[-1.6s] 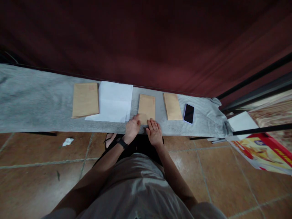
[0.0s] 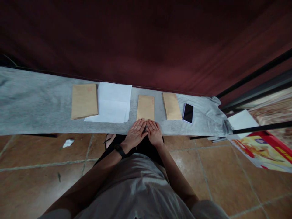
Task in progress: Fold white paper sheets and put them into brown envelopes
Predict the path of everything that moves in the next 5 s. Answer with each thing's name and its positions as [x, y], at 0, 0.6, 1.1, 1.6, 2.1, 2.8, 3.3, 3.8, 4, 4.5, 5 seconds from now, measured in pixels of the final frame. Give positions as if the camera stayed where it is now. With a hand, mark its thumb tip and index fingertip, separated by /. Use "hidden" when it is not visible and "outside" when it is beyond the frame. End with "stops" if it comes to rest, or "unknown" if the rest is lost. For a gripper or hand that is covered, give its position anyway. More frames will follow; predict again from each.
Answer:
left hand: [147, 133]/[147, 123] [144, 133]/[142, 122] [144, 134]/[145, 124] [143, 134]/[144, 123] [143, 134]/[144, 123] [142, 126]/[145, 119] [153, 111]/[154, 105] [149, 111]/[151, 106] [147, 123]/[150, 117] [143, 135]/[145, 125] [141, 136]/[143, 125]
right hand: [147, 130]/[146, 122] [152, 131]/[151, 123] [146, 117]/[146, 111] [147, 104]/[149, 98] [140, 109]/[139, 103] [145, 134]/[144, 124] [146, 132]/[144, 124] [146, 131]/[145, 124] [146, 132]/[145, 124] [151, 132]/[150, 124] [146, 133]/[145, 125]

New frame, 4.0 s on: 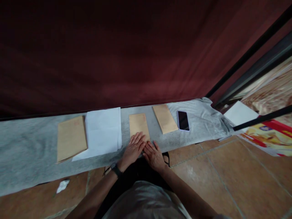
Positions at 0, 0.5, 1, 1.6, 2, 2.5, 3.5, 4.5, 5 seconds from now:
left hand: [143, 145]/[145, 137] [140, 159]/[141, 147] [139, 162]/[139, 148] [138, 162]/[137, 149] [139, 163]/[136, 148] [147, 160]/[147, 146] [138, 161]/[136, 148] [139, 159]/[138, 147] [147, 158]/[147, 145]
right hand: [144, 155]/[140, 147] [149, 153]/[146, 145] [144, 157]/[141, 147] [149, 155]/[146, 146] stops

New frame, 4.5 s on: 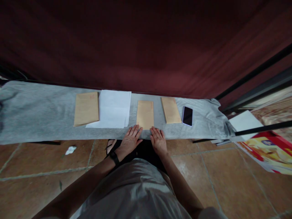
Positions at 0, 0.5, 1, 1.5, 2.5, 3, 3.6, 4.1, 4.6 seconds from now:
left hand: [141, 139]/[142, 129] [148, 140]/[150, 128] [148, 140]/[150, 129] [145, 141]/[147, 129] [150, 126]/[152, 120] [153, 114]/[153, 108] [151, 115]/[152, 108] [143, 136]/[148, 128] [138, 140]/[143, 130]

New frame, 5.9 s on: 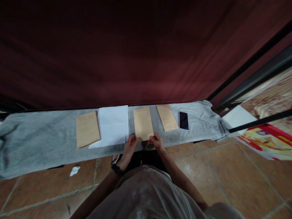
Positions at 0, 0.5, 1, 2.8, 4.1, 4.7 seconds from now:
brown envelope: [143, 124] [145, 120] [150, 119] [144, 123] stops
left hand: [138, 139]/[137, 136] [142, 136]/[140, 138] [144, 137]/[143, 127] [140, 134]/[139, 126] [143, 152]/[143, 140] [144, 151]/[143, 140]

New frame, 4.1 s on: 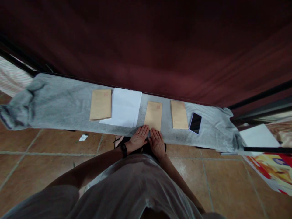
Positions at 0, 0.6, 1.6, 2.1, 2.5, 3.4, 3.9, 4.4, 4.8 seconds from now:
left hand: [147, 140]/[149, 129] [148, 140]/[150, 130] [159, 118]/[161, 112] [159, 114]/[161, 108] [153, 126]/[156, 120] [145, 141]/[148, 130] [145, 140]/[148, 130] [147, 128]/[147, 123] [149, 127]/[148, 121]
right hand: [151, 139]/[151, 130] [151, 138]/[151, 130] [151, 137]/[151, 129] [150, 137]/[152, 129] [150, 137]/[151, 129] [154, 139]/[155, 130] [151, 137]/[152, 130] [151, 136]/[151, 129] [154, 133]/[154, 126]

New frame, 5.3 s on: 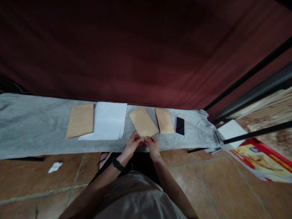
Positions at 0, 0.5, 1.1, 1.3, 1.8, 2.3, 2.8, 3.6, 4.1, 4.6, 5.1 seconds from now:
brown envelope: [143, 123] [145, 126] [165, 121] stops
white paper sheet: [109, 120] [109, 120] [109, 120] [109, 120] [109, 120] [109, 120] [110, 120] [122, 129] [142, 128] [141, 126] [139, 126]
left hand: [143, 137]/[140, 132] [140, 139]/[139, 133] [138, 139]/[139, 136] [138, 139]/[139, 137] [138, 140]/[139, 137] [126, 137]/[127, 133] [115, 142]/[115, 138] [137, 145]/[140, 146] [142, 151]/[144, 146] [138, 145]/[140, 138] [139, 144]/[142, 139]

